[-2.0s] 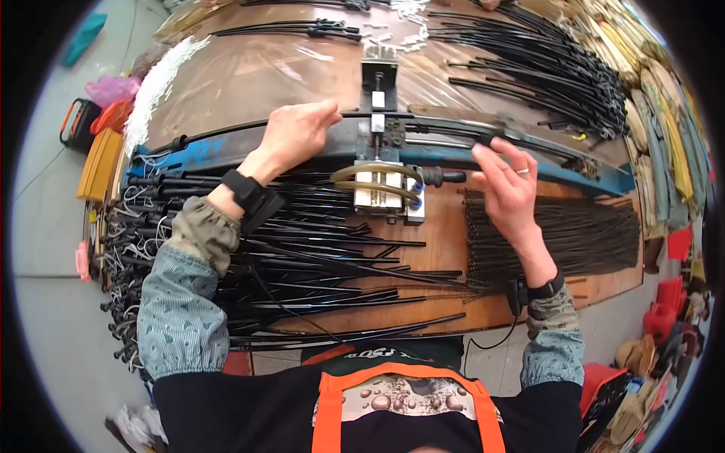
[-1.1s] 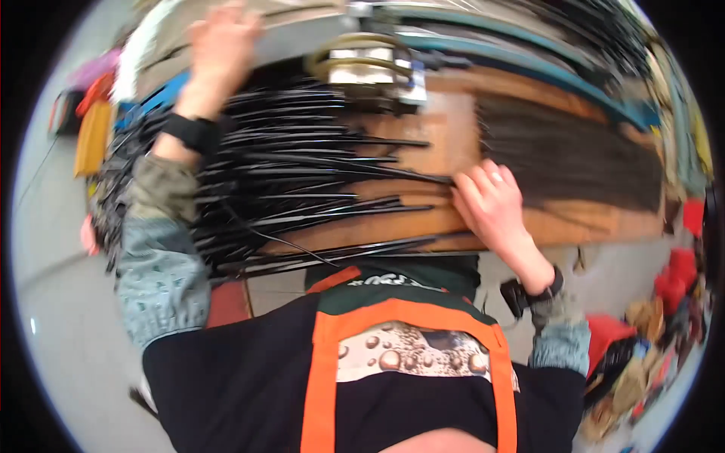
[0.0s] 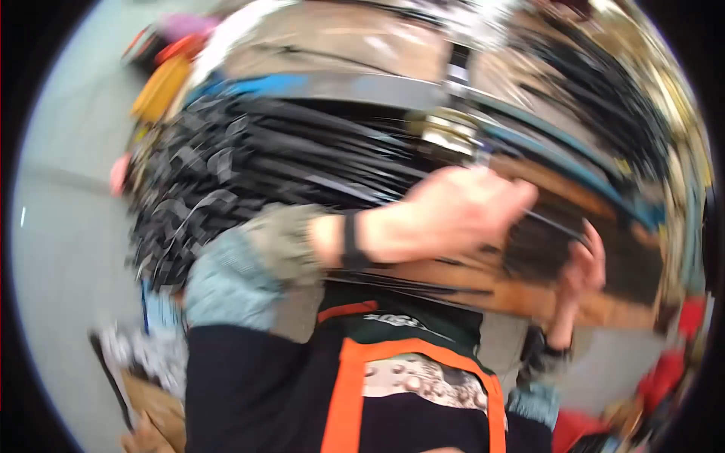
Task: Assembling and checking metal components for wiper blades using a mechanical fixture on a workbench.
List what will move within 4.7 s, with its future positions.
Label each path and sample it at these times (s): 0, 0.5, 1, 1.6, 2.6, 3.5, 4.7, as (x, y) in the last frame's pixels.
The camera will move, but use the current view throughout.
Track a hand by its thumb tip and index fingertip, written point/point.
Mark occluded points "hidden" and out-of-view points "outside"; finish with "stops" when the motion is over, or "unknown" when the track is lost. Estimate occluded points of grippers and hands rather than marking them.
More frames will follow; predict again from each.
black metal shaft with plastic fittings: (397, 195) (370, 115) (311, 73) (299, 95) (282, 126) (277, 129) (245, 54)
long thin coil spring: (580, 238) (628, 221) (597, 167) (561, 170) (529, 165) (529, 154) (428, 18)
left hand: (493, 213)/(516, 195) (544, 157)/(552, 143) (410, 82)/(440, 74) (384, 105)/(412, 97) (365, 134)/(393, 123) (358, 119)/(386, 105) (274, 49)/(286, 28)
right hand: (581, 249)/(578, 234) (624, 247)/(618, 229) (579, 220)/(581, 199) (561, 213)/(562, 196) (544, 207)/(544, 191) (539, 188)/(537, 173) (443, 72)/(442, 72)

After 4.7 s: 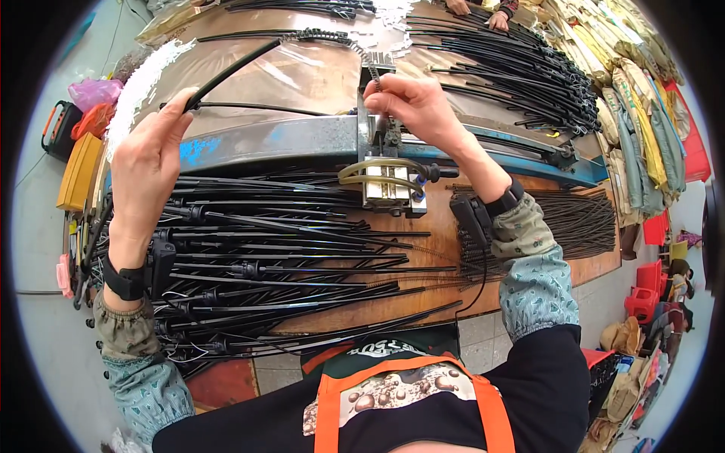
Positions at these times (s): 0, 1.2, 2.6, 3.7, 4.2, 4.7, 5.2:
black metal shaft with plastic fittings: (153, 136) (270, 118) (285, 125) (250, 99) stops
black metal shaft with plastic fittings: (283, 270) (283, 270) (283, 270) (305, 242) (291, 182) (97, 107) (138, 144)
long thin coil spring: hidden hidden hidden (458, 242) (468, 180) (439, 53) outside
left hand: (184, 119)/(192, 89) (337, 121)/(340, 114) (336, 121)/(325, 122) (336, 242)/(367, 226) (326, 178)/(352, 158) (120, 96)/(122, 69) (162, 126)/(162, 102)
right hand: (368, 102)/(366, 101) (491, 131)/(494, 133) (449, 181)/(444, 168) (451, 244)/(443, 234) (489, 215)/(488, 202) (418, 94)/(409, 97) (343, 98)/(341, 98)

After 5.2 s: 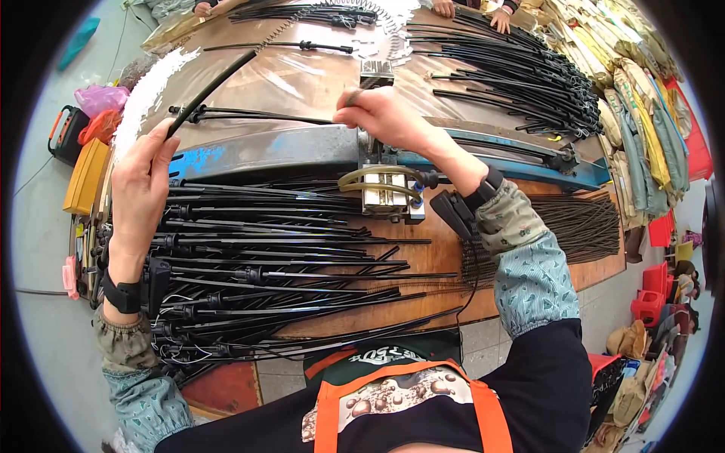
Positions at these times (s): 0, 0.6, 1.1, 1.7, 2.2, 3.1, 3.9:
black metal shaft with plastic fittings: (147, 156) (156, 154) (237, 137) (268, 131) (275, 130) (288, 121) hidden
long thin coil spring: (362, 9) (332, 38) hidden hidden hidden hidden hidden
left hand: (170, 140)/(170, 117) (182, 137)/(182, 117) (246, 143)/(258, 127) (342, 130)/(328, 127) (344, 131)/(332, 128) (330, 120)/(322, 116) (266, 141)/(256, 137)
right hand: (341, 111)/(340, 111) (332, 108)/(329, 110) (495, 133)/(495, 133) (486, 133)/(490, 136) (479, 136)/(480, 134) (457, 194)/(456, 181) (427, 273)/(428, 267)

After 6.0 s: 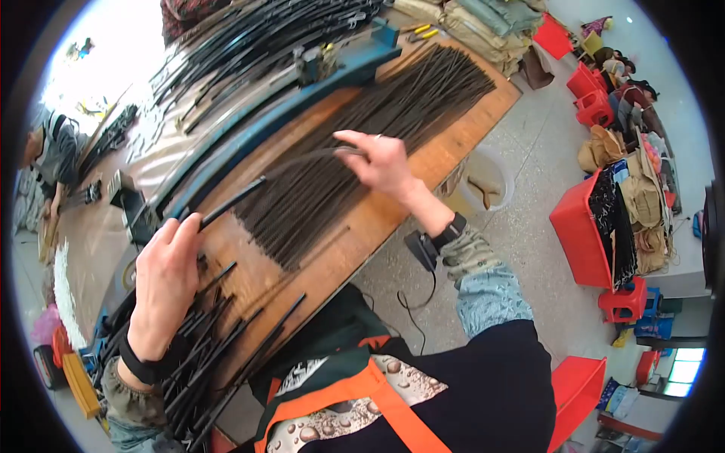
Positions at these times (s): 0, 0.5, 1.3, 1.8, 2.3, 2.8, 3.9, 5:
black metal shaft with plastic fittings: (168, 255) (187, 208) (129, 275) (127, 290) (70, 341) (83, 339) (114, 262) (105, 248)
long thin coil spring: (323, 153) (338, 134) (280, 180) (232, 198) (97, 175) (94, 214) hidden hidden
left hand: (213, 241)/(214, 221) (217, 185)/(230, 160) (149, 263)/(157, 232) (134, 283)/(133, 256) (68, 326)/(61, 317) (82, 324)/(76, 316) (131, 233)/(130, 235) (112, 240)/(110, 235)
right hand: (325, 174)/(320, 142) (327, 120)/(324, 93) (251, 210)/(244, 200) (225, 203)/(203, 196) (124, 217)/(121, 212) (131, 227)/(129, 220) (224, 121)/(224, 117) (266, 231)/(266, 216)

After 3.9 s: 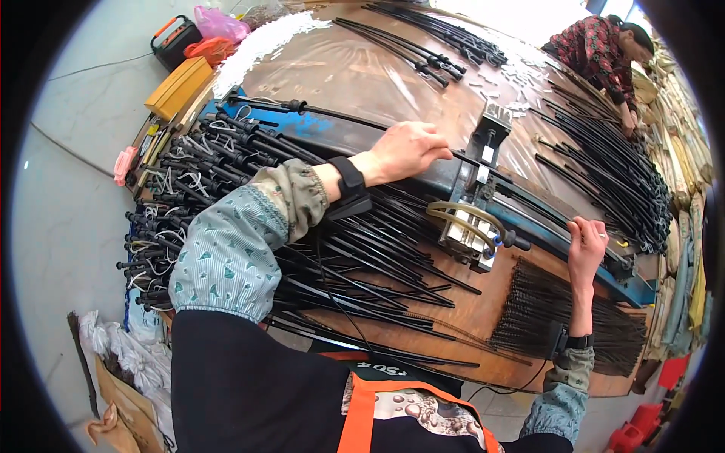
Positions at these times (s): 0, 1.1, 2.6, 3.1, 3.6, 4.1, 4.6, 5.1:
black metal shaft with plastic fittings: (397, 131) (384, 98) (402, 77) stops
black metal shaft with plastic fittings: hidden hidden (285, 90) (278, 108) (364, 128) (387, 129) (393, 132) (398, 138)
long thin coil spring: hidden (474, 331) (527, 131) (467, 87) hidden hidden hidden hidden
left hand: (448, 155)/(441, 149) (413, 116)/(416, 111) (327, 81)/(350, 59) (301, 108)/(314, 87) (391, 139)/(404, 131) (442, 152)/(432, 144) (434, 151)/(427, 148) (428, 149)/(420, 147)
right hand: (572, 221)/(575, 220) (505, 305)/(517, 300) (491, 151)/(485, 141) (454, 153)/(456, 147) (568, 214)/(570, 210) (577, 220)/(580, 219) (566, 222)/(568, 213) (512, 251)/(514, 234)

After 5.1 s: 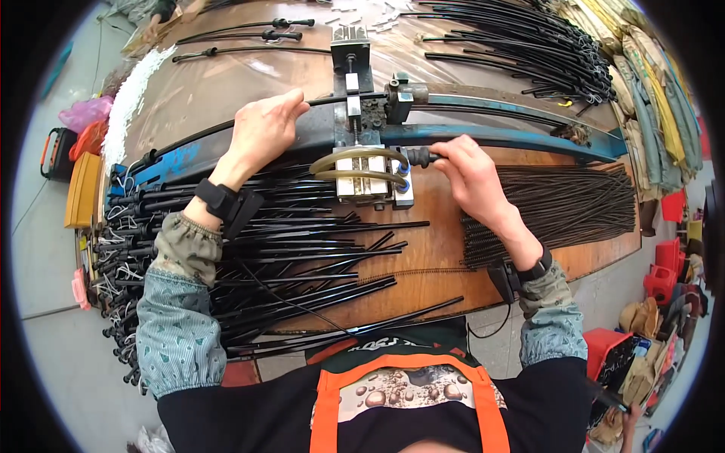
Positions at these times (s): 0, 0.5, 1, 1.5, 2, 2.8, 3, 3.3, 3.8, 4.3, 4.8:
black metal shaft with plastic fittings: (266, 113) (216, 101) hidden hidden hidden hidden hidden hidden (233, 58) stops
black metal shaft with plastic fittings: (255, 297) (255, 297) (250, 315) (233, 305) (170, 315) (157, 304) (168, 305) (174, 314) (122, 197) (139, 176) (249, 110)
long thin coil spring: (428, 271) (421, 265) (415, 271) (491, 233) (507, 195) (413, 202) (381, 208) (424, 187) (353, 23) (290, 60) hidden
left hand: (302, 106)/(293, 108) (259, 91)/(260, 77) (286, 294)/(284, 289) (285, 311)/(298, 301) (202, 304)/(213, 290) (176, 300)/(184, 282) (184, 299)/(193, 276) (196, 302)/(209, 276) (160, 163)/(166, 120) (162, 156)/(165, 120) (304, 104)/(320, 88)
right hand: (444, 165)/(437, 147) (420, 263)/(432, 254) (434, 274)/(437, 272) (476, 277)/(466, 255) (515, 292)/(518, 250) (442, 273)/(432, 250) (437, 271)/(426, 250) (452, 237)/(435, 227) (368, 86)/(363, 83) (325, 97)/(331, 91) (506, 99)/(511, 99)

